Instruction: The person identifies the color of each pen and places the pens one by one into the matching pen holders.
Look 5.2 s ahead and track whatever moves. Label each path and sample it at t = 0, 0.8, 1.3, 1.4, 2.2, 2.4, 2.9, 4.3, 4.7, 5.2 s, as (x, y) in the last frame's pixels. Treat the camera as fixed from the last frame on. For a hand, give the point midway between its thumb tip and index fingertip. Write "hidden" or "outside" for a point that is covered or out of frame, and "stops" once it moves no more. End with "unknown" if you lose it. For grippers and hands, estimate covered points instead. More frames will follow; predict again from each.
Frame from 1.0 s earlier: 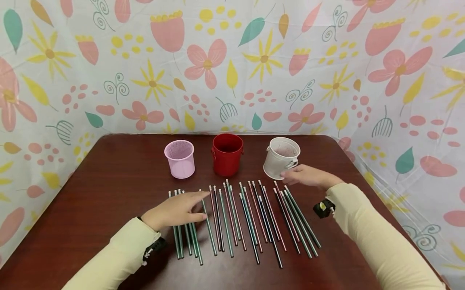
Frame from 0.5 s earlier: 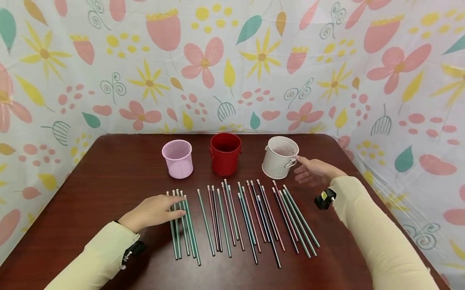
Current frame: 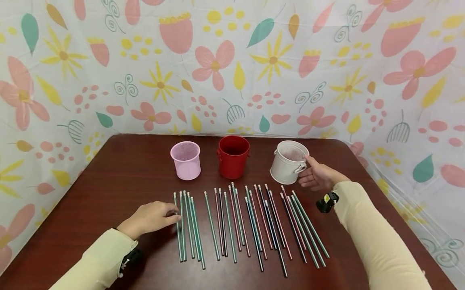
green pencil with white eraser: (178, 227) (178, 227) (178, 227) (178, 227) (179, 228) (179, 228) (181, 225) (174, 191) (158, 172) (147, 138)
left hand: (187, 216) (181, 216) (180, 213) (180, 213) (180, 211) (181, 212) (180, 213) (180, 175) (160, 156) (147, 124)
right hand: (309, 166) (314, 172) stops

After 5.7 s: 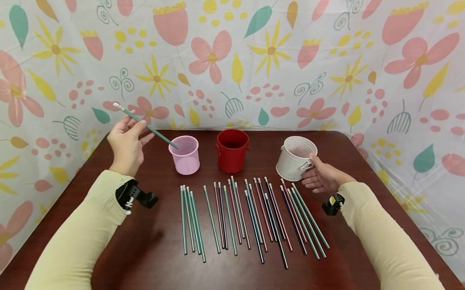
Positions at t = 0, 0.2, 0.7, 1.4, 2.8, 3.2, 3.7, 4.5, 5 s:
green pencil with white eraser: (146, 126) (154, 126) (163, 128) (170, 134) (174, 145) (176, 146) (176, 149) stops
left hand: (149, 114) (158, 115) (168, 119) (176, 127) (181, 137) (183, 141) (184, 143) (175, 145) (175, 145)

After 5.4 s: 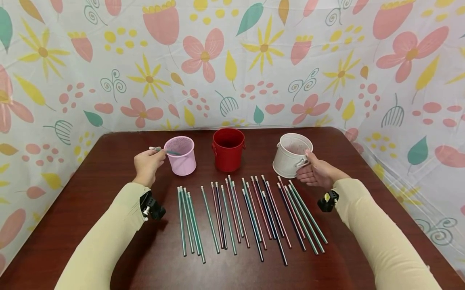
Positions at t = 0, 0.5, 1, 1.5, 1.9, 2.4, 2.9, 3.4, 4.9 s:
green pencil with white eraser: (182, 222) (182, 222) (182, 222) (182, 222) (181, 222) (176, 217) (171, 204) (174, 173) (149, 136)
left hand: (172, 150) (177, 158) (187, 189) (186, 202) (187, 205) (187, 200) (190, 186) (183, 160) (148, 133)

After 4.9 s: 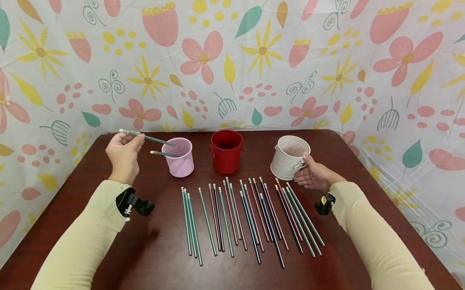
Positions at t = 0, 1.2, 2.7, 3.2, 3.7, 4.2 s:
green pencil with white eraser: (147, 138) (158, 148) (170, 154) stops
left hand: (146, 135) (159, 140) (170, 152) (179, 171) (188, 199) (189, 203)

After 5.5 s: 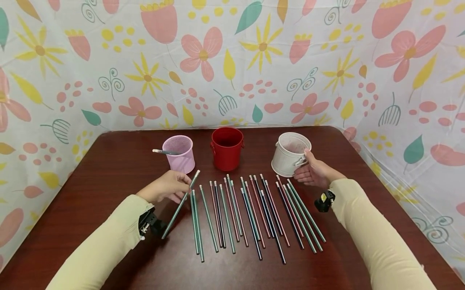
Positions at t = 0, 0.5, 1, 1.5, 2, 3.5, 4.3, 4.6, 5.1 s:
green pencil with white eraser: (181, 205) (181, 163) (164, 143) (156, 126) (164, 135) (162, 149) (164, 146) stops
left hand: (198, 189) (188, 158) (167, 137) (161, 121) (168, 130) (165, 147) (166, 148) (165, 146) (169, 151)

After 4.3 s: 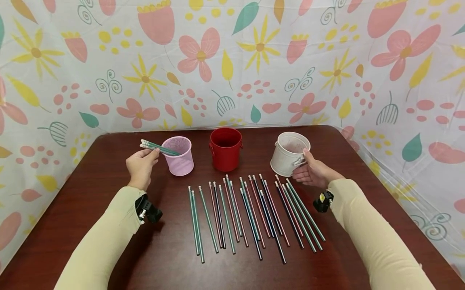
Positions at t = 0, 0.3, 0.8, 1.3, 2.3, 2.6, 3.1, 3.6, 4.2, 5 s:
green pencil with white eraser: (193, 221) (193, 221) (193, 221) (193, 221) (195, 220) (194, 222) (183, 226) (176, 225) (180, 204) (166, 156)
left hand: (165, 149) (163, 147) (168, 152) (181, 171) (197, 206) (197, 210) (193, 211) (191, 212) (198, 199) (174, 152)

